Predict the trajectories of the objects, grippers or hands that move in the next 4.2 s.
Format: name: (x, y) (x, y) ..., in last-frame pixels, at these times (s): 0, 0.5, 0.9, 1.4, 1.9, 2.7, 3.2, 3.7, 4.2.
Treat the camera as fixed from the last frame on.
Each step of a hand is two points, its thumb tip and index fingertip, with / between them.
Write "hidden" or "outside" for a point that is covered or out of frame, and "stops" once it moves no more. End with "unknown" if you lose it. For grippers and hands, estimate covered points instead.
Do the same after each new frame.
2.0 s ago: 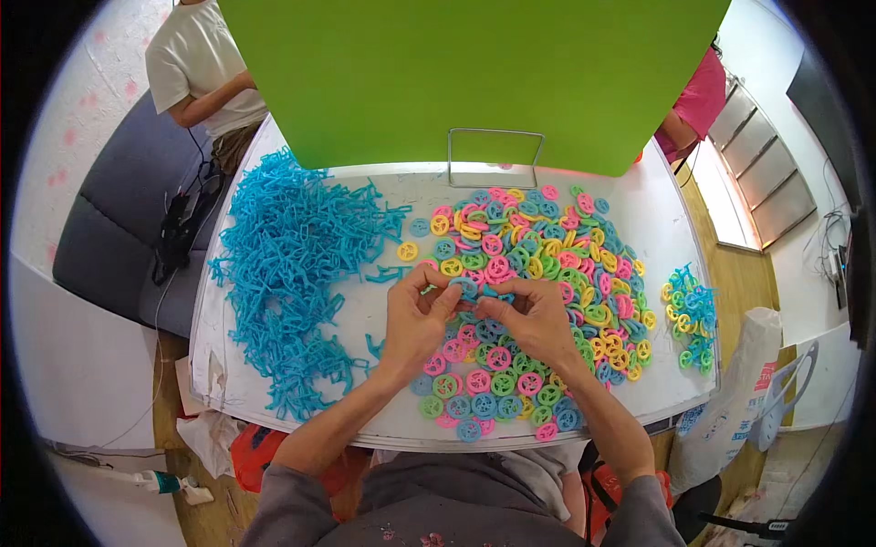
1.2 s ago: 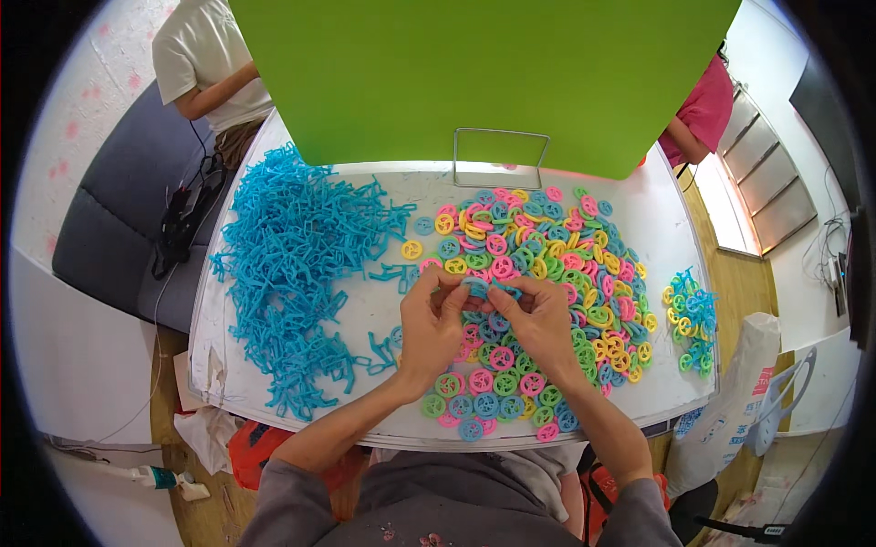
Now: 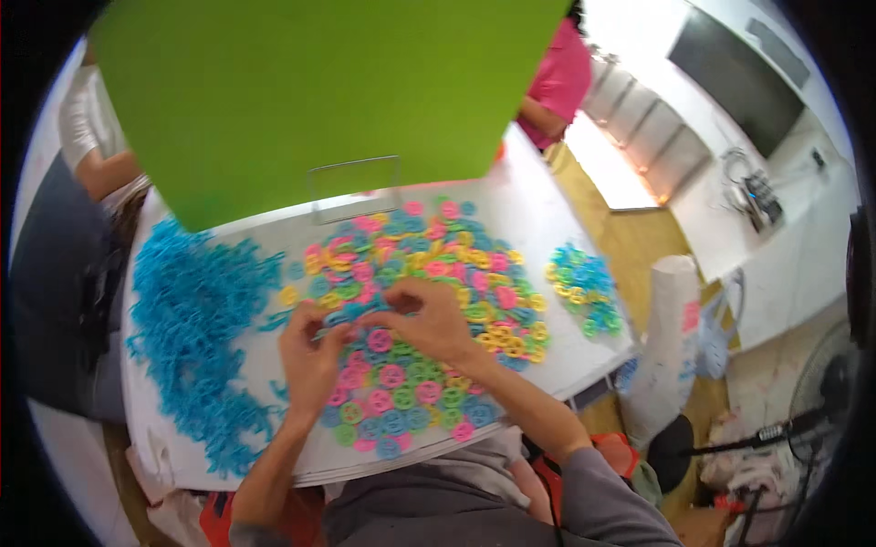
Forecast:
blue toy bicycle frame with wheels: (353, 313) (592, 263) hidden hidden hidden hidden hidden hidden hidden
blue plastic bicycle frame: (275, 321) (282, 319) (286, 318) (344, 296) (364, 299) (397, 294) (390, 304) stops
left hand: (345, 327)/(337, 317) (279, 287)/(279, 267) (268, 328)/(267, 315) (329, 317)/(327, 307) (342, 321)/(341, 316) (356, 344)/(361, 333) (339, 310)/(344, 289) (345, 313)/(349, 296) (349, 314)/(352, 297)
right hand: (378, 313)/(393, 300) (601, 253)/(603, 254) (580, 215)/(589, 196) (362, 317)/(359, 289) (375, 307)/(374, 294) (384, 309)/(383, 294) (380, 318)/(379, 305) (380, 308)/(376, 303) (380, 303)/(376, 301)

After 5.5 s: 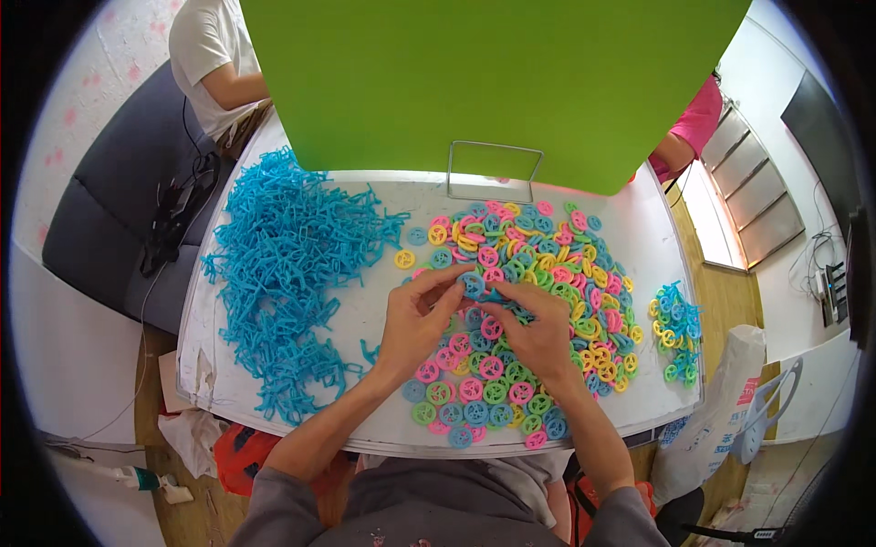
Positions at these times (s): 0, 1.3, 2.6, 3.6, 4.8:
light blue plastic wheel: (471, 286) (476, 289) (478, 284) (492, 321) hidden
light blue plastic wheel: hidden hidden hidden (400, 300) (460, 297)
left hand: (460, 288)/(471, 266) (466, 299)/(472, 277) (469, 283)/(474, 274) (411, 316)/(403, 301) (459, 293)/(457, 290)
right hand: (490, 307)/(494, 283) (498, 300)/(502, 284) (517, 296)/(503, 272) (492, 302)/(486, 284) (480, 306)/(474, 300)

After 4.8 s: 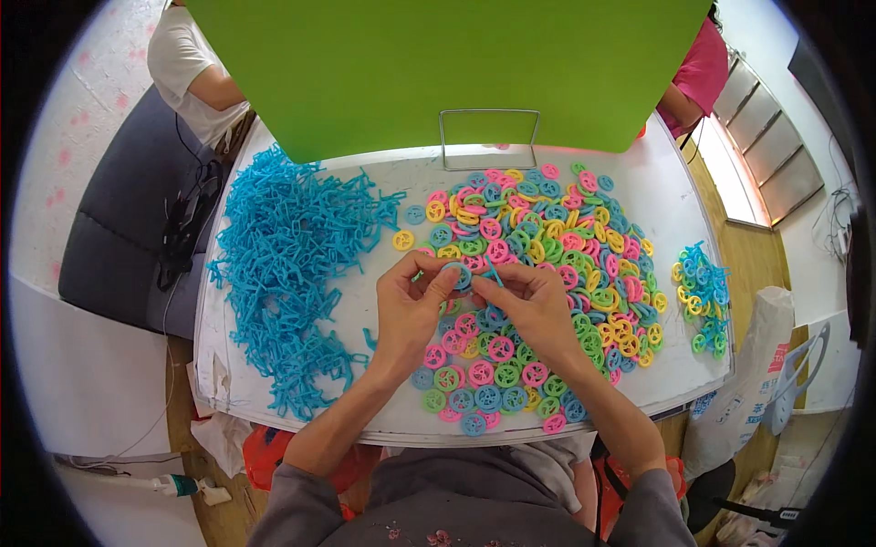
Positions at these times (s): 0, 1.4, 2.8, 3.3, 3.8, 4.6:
blue plastic bicycle frame: (490, 275) (491, 276) (487, 289) (482, 286) (478, 277) (705, 261)
left hand: (456, 272)/(454, 269) (458, 273)/(466, 257) (454, 285)/(456, 277) (447, 276)/(452, 269) (453, 275)/(456, 262) (401, 251)/(407, 234)
right hand: (480, 284)/(475, 278) (489, 283)/(486, 263) (484, 286)/(489, 281) (483, 286)/(485, 278) (488, 286)/(480, 256) (717, 255)/(715, 253)

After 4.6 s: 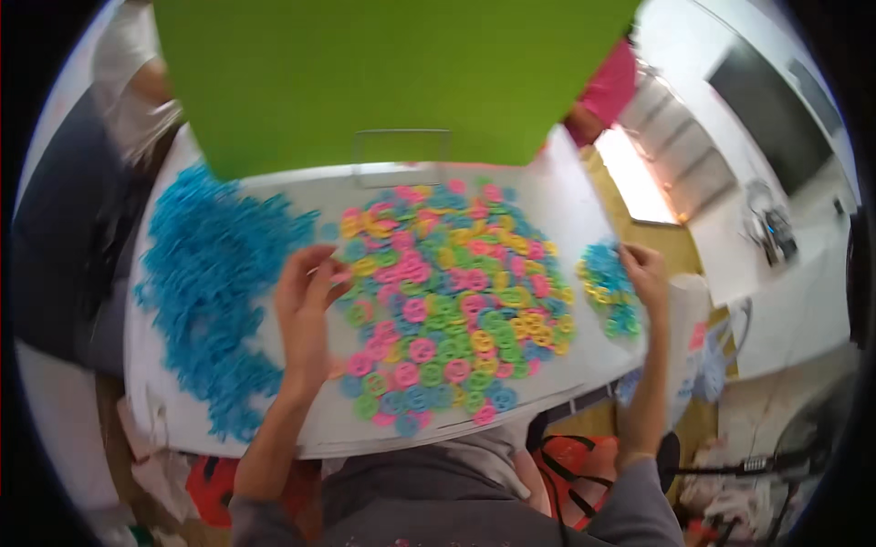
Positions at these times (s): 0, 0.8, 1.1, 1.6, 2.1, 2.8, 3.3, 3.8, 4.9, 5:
blue plastic bicycle frame: hidden (294, 330) (386, 282) (415, 266) (445, 268) (429, 283) (419, 280) (417, 282) (417, 268) (429, 263)
light blue plastic wheel: hidden hidden hidden hidden hidden (389, 281) (388, 284) (389, 286) (410, 289) (422, 298)
left hand: (327, 265)/(331, 249) (274, 332)/(275, 326) (341, 288)/(346, 283) (376, 264)/(377, 258) (404, 322)/(394, 307) (383, 283)/(385, 272) (383, 285)/(382, 276) (378, 289)/(378, 280) (403, 309)/(405, 287) (415, 311)/(415, 289)
right hand: (621, 251)/(619, 250) (451, 252)/(446, 242) (406, 297)/(397, 280) (437, 266)/(415, 262) (427, 276)/(426, 261) (418, 293)/(422, 281) (410, 289)/(411, 286) (408, 287)/(409, 286) (416, 275)/(407, 257) (426, 267)/(414, 251)

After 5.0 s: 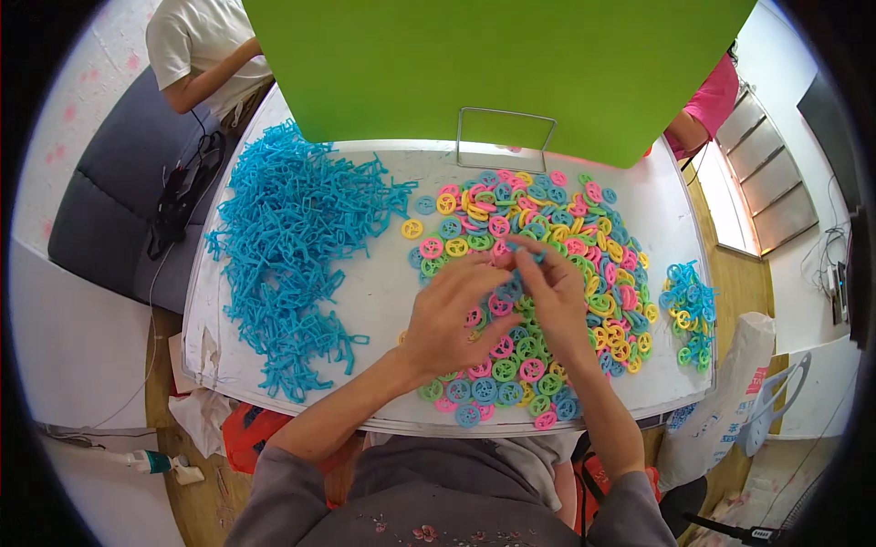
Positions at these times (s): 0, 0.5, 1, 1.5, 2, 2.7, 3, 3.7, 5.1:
blue plastic bicycle frame: (524, 253) (535, 249) (518, 266) (512, 268) (510, 270) (514, 264) (505, 265) (508, 269) (496, 269)
light blue plastic wheel: (509, 289) (536, 280) hidden hidden hidden (513, 300) hidden hidden hidden
left hand: (500, 300)/(505, 278) (477, 280)/(471, 268) (481, 274)/(478, 261) (478, 273)/(476, 262) (478, 274)/(477, 262) (477, 268)/(479, 258) (471, 262)/(475, 248) (476, 268)/(478, 254) (475, 271)/(476, 257)
right hand: (519, 257)/(508, 238) (535, 256)/(534, 238) (508, 272)/(504, 269) (501, 273)/(495, 272) (500, 271)/(491, 272) (506, 262)/(493, 264) (501, 273)/(503, 253) (504, 272)/(507, 269) (504, 278)/(512, 235)

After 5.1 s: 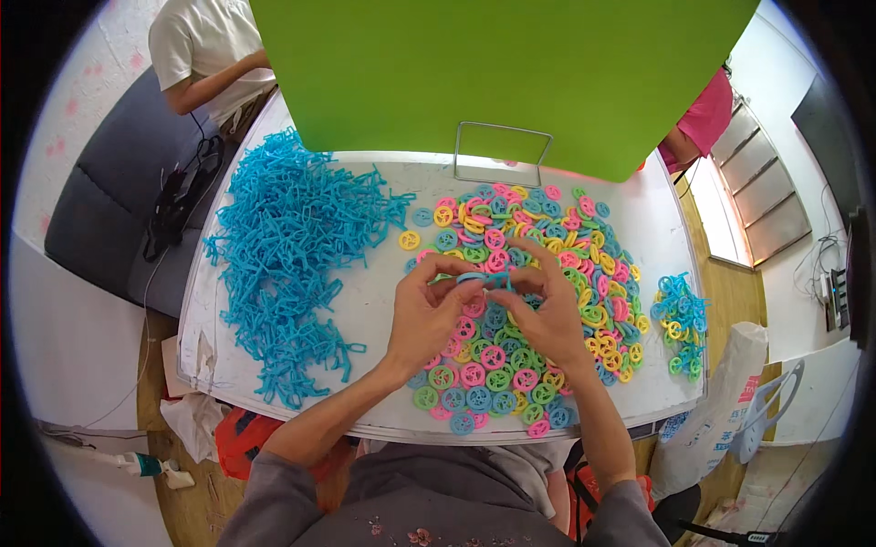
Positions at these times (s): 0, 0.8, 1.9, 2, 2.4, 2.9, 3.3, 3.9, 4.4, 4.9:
blue plastic bicycle frame: (494, 280) (558, 272) hidden hidden hidden hidden hidden hidden hidden hidden
light blue plastic wheel: (471, 279) (539, 275) hidden hidden hidden hidden hidden hidden hidden hidden
blue plastic bicycle frame: hidden hidden hidden (350, 211) (448, 261) (499, 260) (536, 261) (525, 268) (507, 272) (503, 278)
light blue plastic wheel: hidden hidden hidden hidden hidden hidden hidden (442, 249) (476, 275) (474, 277)
left hand: (475, 282)/(475, 268) (448, 265)/(467, 267) (356, 230)/(359, 221) (351, 221)/(353, 209) (436, 246)/(434, 236) (473, 276)/(476, 268) (429, 246)/(424, 228) (435, 256)/(433, 243) (474, 275)/(474, 263) (471, 278)/(472, 268)
right hand: (501, 289)/(511, 247) (572, 287)/(575, 267) (565, 243)/(562, 235) (559, 247)/(557, 240) (488, 301)/(493, 252) (502, 280)/(507, 248) (535, 260)/(532, 245) (521, 272)/(512, 258) (500, 283)/(495, 269) (496, 281)/(489, 281)

